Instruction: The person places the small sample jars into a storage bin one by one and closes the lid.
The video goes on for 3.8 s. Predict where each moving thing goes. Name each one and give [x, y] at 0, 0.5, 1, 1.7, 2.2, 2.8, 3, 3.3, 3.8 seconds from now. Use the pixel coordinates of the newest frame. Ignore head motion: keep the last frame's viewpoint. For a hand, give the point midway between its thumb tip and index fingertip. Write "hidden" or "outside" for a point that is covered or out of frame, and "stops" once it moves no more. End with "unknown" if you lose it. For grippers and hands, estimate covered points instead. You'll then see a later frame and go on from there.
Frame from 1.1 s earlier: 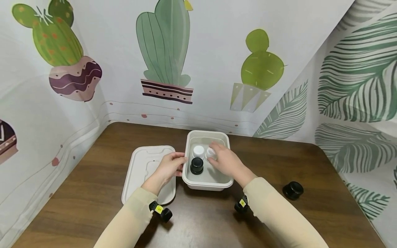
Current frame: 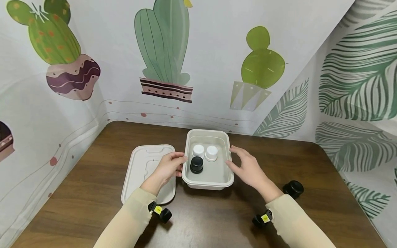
right hand: [229, 156] [238, 157] [250, 160] [267, 161] [282, 164] [294, 170] [296, 172] [294, 174] [291, 176]

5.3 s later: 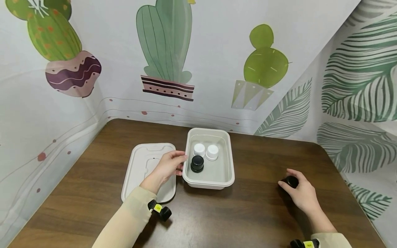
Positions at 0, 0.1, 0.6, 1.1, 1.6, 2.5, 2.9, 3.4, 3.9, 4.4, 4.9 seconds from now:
black sample jar: [290, 183] [289, 182] [283, 179] [275, 174] [266, 169] [254, 166] [250, 164] [245, 162] [240, 161] [236, 161] [234, 161]
right hand: [285, 176] [284, 175] [277, 172] [270, 168] [261, 164] [248, 161] [244, 159] [240, 157] [233, 157] stops

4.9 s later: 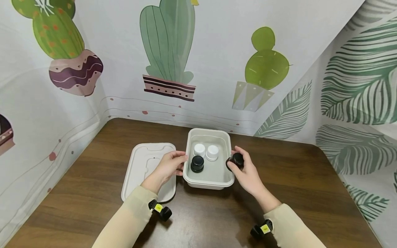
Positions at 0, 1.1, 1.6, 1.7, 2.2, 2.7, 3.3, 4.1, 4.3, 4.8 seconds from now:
black sample jar: [235, 161] [224, 154] [217, 156] [216, 156] [213, 158] [211, 161] [210, 163] [211, 163] [213, 162] [217, 161]
right hand: [233, 155] [222, 152] [215, 154] [215, 154] [211, 156] [211, 159] [212, 165] [213, 163] [213, 161] [207, 157]

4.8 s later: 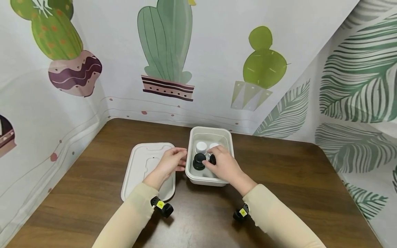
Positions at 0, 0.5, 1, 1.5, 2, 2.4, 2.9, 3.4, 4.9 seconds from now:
white plastic bin lid: [148, 172] [148, 172] [148, 172] [148, 172] [148, 172] [148, 172] [150, 172] [152, 171] [162, 160]
left hand: [187, 152] [177, 152] [169, 154] [160, 154] [151, 154] [145, 152] [137, 154] [134, 157] [144, 144]
right hand: [206, 157] [195, 156] [188, 158] [180, 161] [171, 162] [164, 167] [162, 175] [164, 176] [158, 169]

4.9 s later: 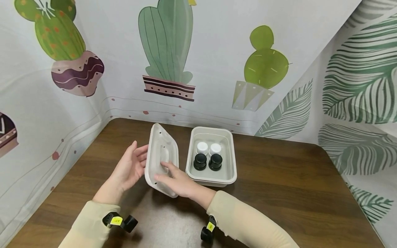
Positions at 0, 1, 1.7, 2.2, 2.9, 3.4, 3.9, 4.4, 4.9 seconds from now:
white plastic bin lid: [163, 160] [174, 158] [176, 153] [177, 150] [181, 154] [187, 154] [193, 152] [198, 152] [205, 152]
left hand: [144, 144] [160, 144] [163, 163] [156, 160] [157, 157] [163, 155] [169, 153] [175, 151] [181, 150]
right hand: [158, 169] [164, 161] [184, 150] [196, 150] [206, 150] [212, 151] [219, 151] [225, 150] [230, 151]

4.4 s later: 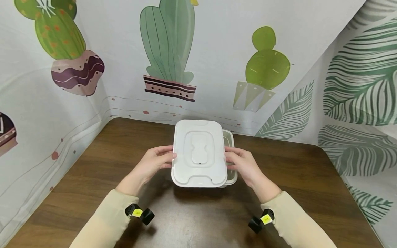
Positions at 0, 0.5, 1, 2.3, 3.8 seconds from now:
white plastic bin lid: [199, 152] [205, 152] [212, 152] [212, 154] [216, 153]
left hand: [175, 152] [182, 151] [189, 150] [193, 149] [196, 150]
right hand: [225, 151] [231, 152] [236, 151] [234, 154] [237, 156]

